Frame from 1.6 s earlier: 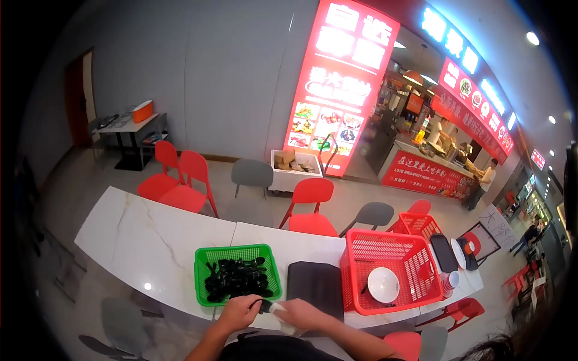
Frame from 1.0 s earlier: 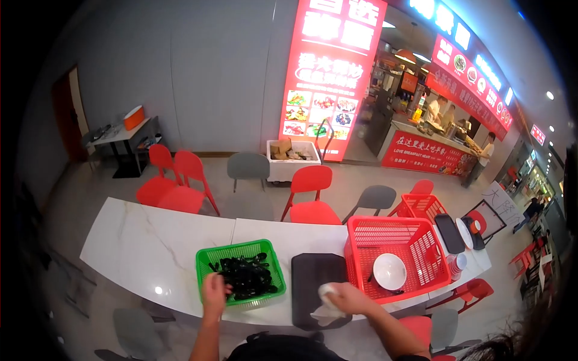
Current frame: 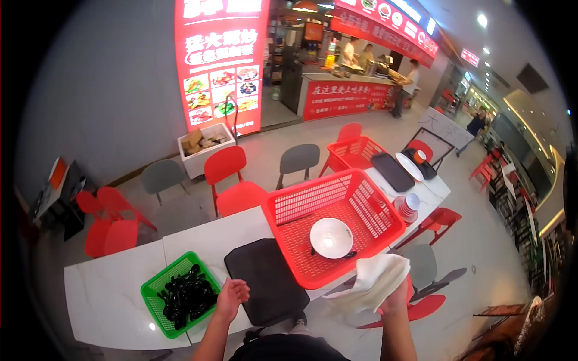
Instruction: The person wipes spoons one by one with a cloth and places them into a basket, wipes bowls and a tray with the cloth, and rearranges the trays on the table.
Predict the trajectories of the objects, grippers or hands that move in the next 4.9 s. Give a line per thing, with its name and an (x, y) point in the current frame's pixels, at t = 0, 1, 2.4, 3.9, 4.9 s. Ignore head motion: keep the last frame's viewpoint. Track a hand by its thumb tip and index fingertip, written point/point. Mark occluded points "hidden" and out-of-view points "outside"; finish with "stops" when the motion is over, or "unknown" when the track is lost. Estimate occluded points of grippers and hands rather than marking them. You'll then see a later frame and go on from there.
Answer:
white cloth: (372, 282) (439, 297) (360, 284) (376, 291) (366, 281)
black spoon: (350, 255) (351, 253) (371, 273) (393, 268) (378, 247)
left hand: (229, 279)/(242, 283) (336, 254)/(332, 248) (353, 274)/(348, 287) (378, 262)/(367, 272) (371, 252)/(374, 254)
right hand: (402, 264)/(383, 259) (461, 292)/(450, 283) (369, 274)/(365, 266) (378, 282)/(370, 276) (376, 269)/(369, 269)

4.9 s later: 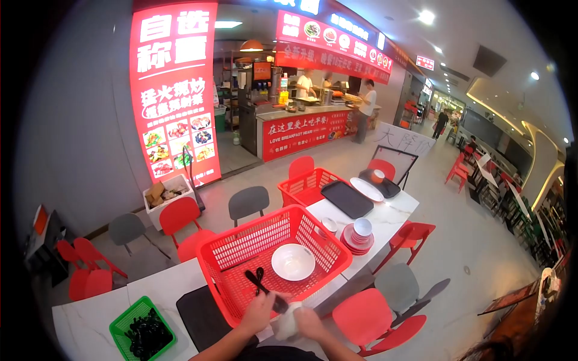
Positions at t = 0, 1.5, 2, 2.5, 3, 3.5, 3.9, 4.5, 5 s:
white cloth: (287, 323) (302, 290) (288, 297) (289, 288) (246, 309) (238, 324) (206, 345) (298, 336) (326, 351)
black spoon: (266, 291) (275, 276) (284, 286) (279, 300) (243, 314) (137, 337) hidden hidden hidden
left hand: (273, 294)/(282, 296) (262, 295)/(266, 303) (270, 303)/(271, 311) (275, 311)/(274, 323) (240, 326)/(239, 337) (142, 347)/(148, 352) (139, 337)/(146, 340) (231, 301)/(231, 300) (262, 292)/(256, 292)
right hand: (295, 311)/(291, 310) (331, 274)/(304, 270) (298, 283)/(282, 285) (299, 276)/(289, 286) (259, 290)/(252, 295) (246, 302)/(230, 307) (224, 323)/(212, 325) (315, 333)/(302, 331) (347, 339)/(336, 337)

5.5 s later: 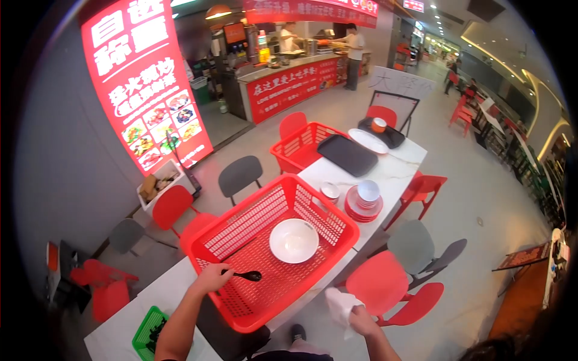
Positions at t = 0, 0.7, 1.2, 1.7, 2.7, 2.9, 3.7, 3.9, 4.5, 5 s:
white cloth: (342, 308) (261, 341) (260, 349) outside outside outside outside outside outside (241, 359)
black spoon: (246, 275) (234, 327) (234, 343) (231, 349) outside outside outside outside (159, 350) hidden
green plastic basket: (154, 334) (154, 334) (154, 334) (154, 334) (154, 334) (154, 334) (154, 334) (154, 334) (154, 334) (163, 342)
left hand: (234, 273)/(230, 274) (231, 325)/(228, 323) (228, 343)/(225, 343) outside outside outside outside outside (164, 357)/(168, 358) outside
right hand: (337, 314)/(334, 301) (254, 335)/(253, 332) (255, 352)/(252, 348) outside/(241, 360) outside outside outside (210, 358)/(207, 358) (281, 344)/(266, 345) (252, 346)/(237, 339)

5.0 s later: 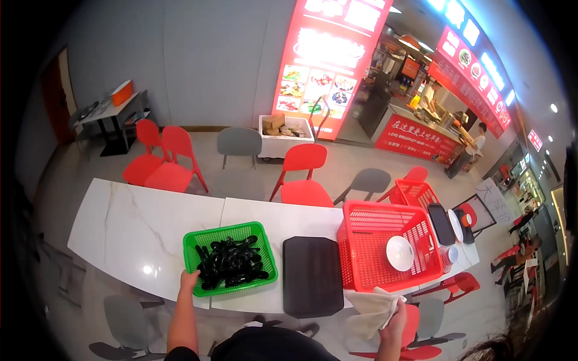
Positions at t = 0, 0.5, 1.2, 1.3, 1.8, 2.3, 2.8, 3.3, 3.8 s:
white cloth: (372, 311) (356, 317) (320, 341) (318, 340) (303, 328) (315, 322) (312, 325) (306, 313) (304, 278)
green plastic basket: (230, 258) (230, 266) (234, 272) (235, 273) (236, 272) (226, 275) stops
large black tray: (312, 277) (312, 277) (312, 277) (312, 277) (313, 276) (318, 269) (298, 271) (281, 264) (240, 255)
left hand: (195, 271)/(191, 269) (201, 292)/(202, 289) (199, 292)/(199, 290) (201, 292)/(200, 290) (200, 292)/(196, 290) (217, 271)/(209, 263) (251, 248)/(250, 251) (240, 245)/(247, 247) (186, 260)/(192, 258)
right hand: (402, 299)/(387, 292) (384, 302)/(372, 306) (331, 320)/(330, 326) (326, 319)/(326, 325) (317, 313)/(312, 314) (328, 312)/(322, 310) (323, 312)/(317, 312) (313, 298)/(309, 296) (298, 263)/(294, 265)

